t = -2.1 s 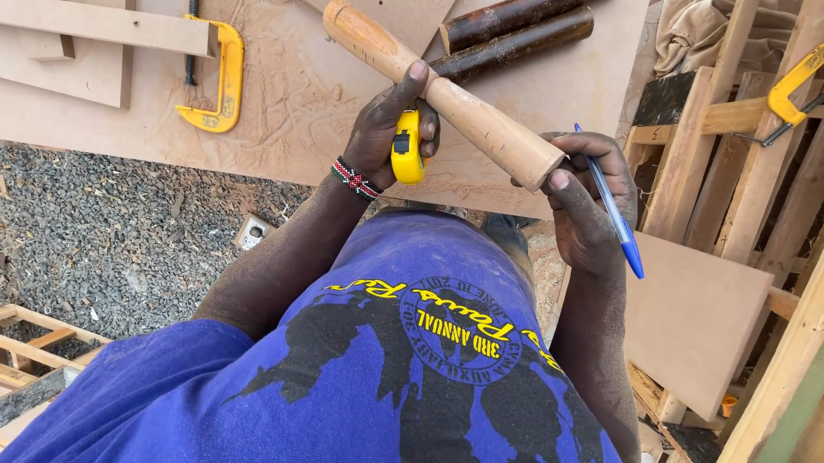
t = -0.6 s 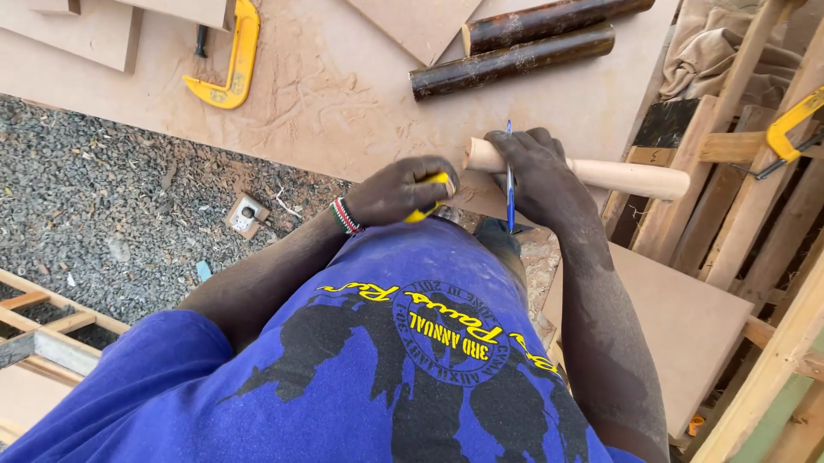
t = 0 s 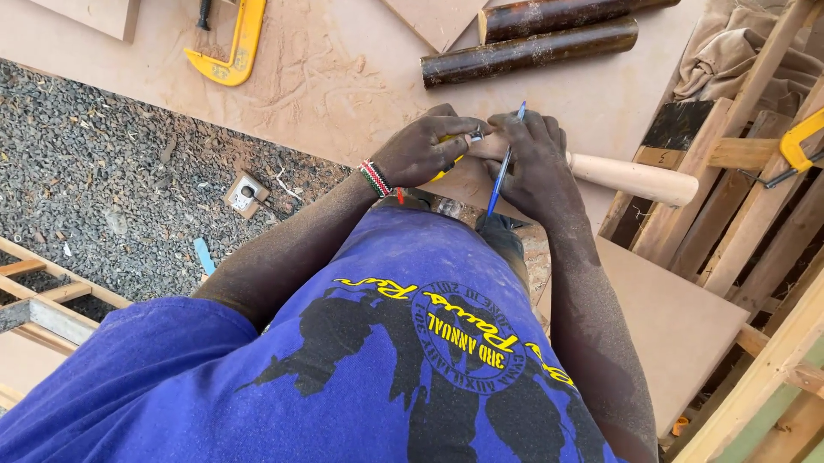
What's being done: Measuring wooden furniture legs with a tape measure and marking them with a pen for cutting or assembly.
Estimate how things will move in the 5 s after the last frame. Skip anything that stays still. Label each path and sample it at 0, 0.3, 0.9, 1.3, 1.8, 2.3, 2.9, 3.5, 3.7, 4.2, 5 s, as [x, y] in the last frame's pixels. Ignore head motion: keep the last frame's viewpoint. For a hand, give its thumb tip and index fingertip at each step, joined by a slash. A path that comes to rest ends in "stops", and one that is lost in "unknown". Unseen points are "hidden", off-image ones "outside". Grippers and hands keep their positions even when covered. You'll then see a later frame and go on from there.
yellow tape measure: [447, 154] [471, 137] [481, 152] [427, 137] [438, 152] [438, 153] [430, 144] [429, 147] [431, 148] stops
blue ballpoint pen: [506, 162] [529, 157] [537, 159] [558, 153] [566, 152] [620, 167] [603, 167] [603, 171] [601, 170] [568, 183] [537, 173]
left hand: [467, 143]/[487, 127] [490, 140]/[496, 127] [528, 118]/[499, 108] [455, 134]/[468, 111] [480, 143]/[492, 121] [475, 144]/[491, 124] [478, 138]/[489, 118] [477, 136]/[490, 122] [476, 137]/[490, 122] [479, 135]/[494, 120] [481, 138]/[491, 129]
right hand: [485, 165]/[490, 121] [492, 154]/[507, 129] [501, 148]/[506, 131] [521, 141]/[523, 134] [536, 138]/[539, 139] [576, 151]/[580, 153] [567, 149]/[571, 153] [568, 144]/[573, 152] [567, 142]/[572, 152] [535, 128]/[514, 123] [505, 153]/[506, 149]

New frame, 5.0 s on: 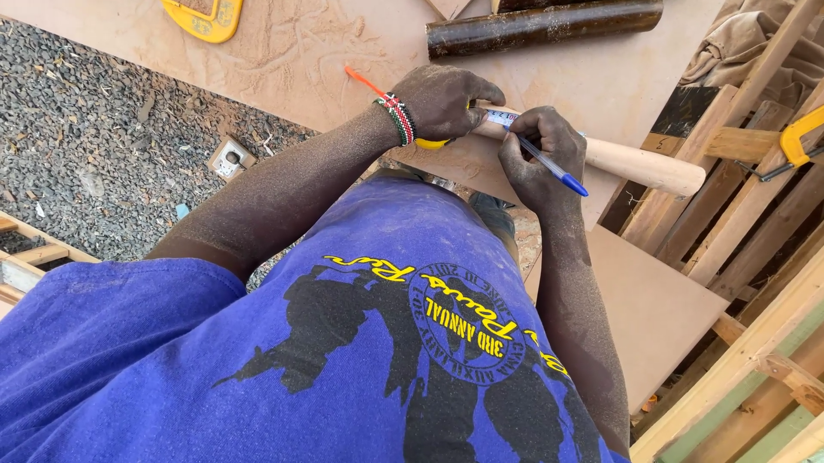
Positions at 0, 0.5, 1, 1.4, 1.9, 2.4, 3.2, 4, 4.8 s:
light turned wooden leg: [588, 152] [589, 152] [588, 152] [589, 150] [583, 147] [584, 151] [766, 170] [688, 182] [664, 178]
yellow tape measure: [435, 132] [436, 132] [437, 133] [436, 133] [435, 131] [434, 133] [638, 242] [652, 235] [611, 223]
blue ballpoint pen: [546, 161] [547, 159] [548, 159] [551, 158] [620, 188] [686, 211] outside [729, 191] [687, 204]
left hand: [487, 118]/[499, 109] [489, 118]/[499, 106] [487, 110]/[500, 108] [488, 115]/[492, 116] [482, 109]/[499, 104] [483, 114]/[498, 104] [722, 195]/[702, 192] [773, 165]/[800, 92] [713, 144]/[732, 78]
right hand: [514, 137]/[515, 133] [515, 135]/[515, 133] [514, 135]/[516, 133] [515, 136]/[513, 136] [570, 132]/[572, 132] [681, 168]/[669, 163] outside [720, 154]/[623, 156] [651, 182]/[613, 162]

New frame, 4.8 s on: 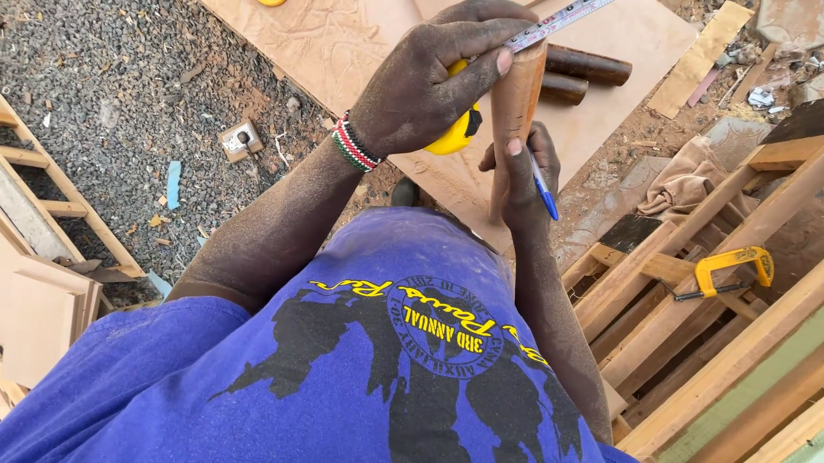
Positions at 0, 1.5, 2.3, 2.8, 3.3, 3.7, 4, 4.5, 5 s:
light turned wooden leg: [511, 129] [546, 176] [536, 173] [562, 141] [554, 157] [555, 167] [574, 167] [571, 197] [531, 225]
yellow tape measure: [453, 125] [371, 141] [382, 161] [461, 155] [470, 173] [494, 187] [512, 196] [524, 182] [449, 148]
blue ballpoint pen: [541, 183] [571, 196] [566, 194] [618, 186] [593, 224] [565, 239] [578, 231] [603, 214] [575, 241]
left hand: [509, 54]/[537, 30] [428, 106]/[432, 124] [438, 125]/[443, 132] [524, 128]/[535, 156] [513, 157]/[523, 175] [525, 173]/[537, 189] [549, 185]/[566, 194] [552, 218]/[574, 235] [490, 160]/[523, 175]
right hand: [509, 141]/[500, 142] [517, 187]/[535, 172] [510, 183]/[533, 175] [570, 173]/[544, 142] [548, 188]/[585, 170] [525, 195]/[571, 186] [528, 201]/[587, 187] [548, 202]/[580, 200] [507, 227]/[555, 202]

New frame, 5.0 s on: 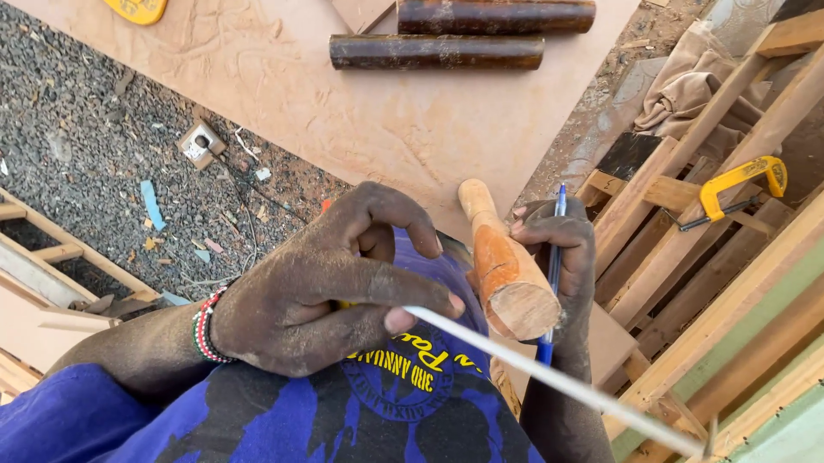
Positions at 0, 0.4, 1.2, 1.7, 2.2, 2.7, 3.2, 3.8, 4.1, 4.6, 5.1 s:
light turned wooden leg: [501, 264] [514, 252] [577, 201] [505, 172] [498, 161] [488, 163] [449, 169] [511, 185] [500, 157] [477, 139] [489, 145]
yellow tape measure: [350, 306] [313, 324] [372, 296] [409, 230] [429, 202] [417, 199] [392, 197] [464, 200] [490, 151] [473, 136] [313, 204]
blue ballpoint pen: [552, 277] [564, 266] [616, 278] [588, 248] [581, 243] [595, 245] [520, 241] [508, 296] [456, 263] [595, 178] [563, 146]
left hand: [403, 314]/[454, 308] [364, 273]/[409, 252] [437, 256]/[454, 275] [447, 186]/[466, 188] [458, 163]/[479, 127] [441, 164]/[470, 137] [423, 161]/[442, 144] [507, 176]/[540, 172] [497, 148]/[530, 150] [487, 132]/[519, 139] [348, 171]/[348, 171]
right hand: [475, 268]/[523, 232] [586, 214]/[517, 209] [556, 209]/[603, 165] [567, 179]/[574, 164] [557, 186]/[550, 192] [588, 212]/[570, 195] [489, 238]/[524, 209] [471, 264]/[504, 279] [430, 230]/[445, 229] [557, 131]/[556, 102] [521, 150]/[527, 116]

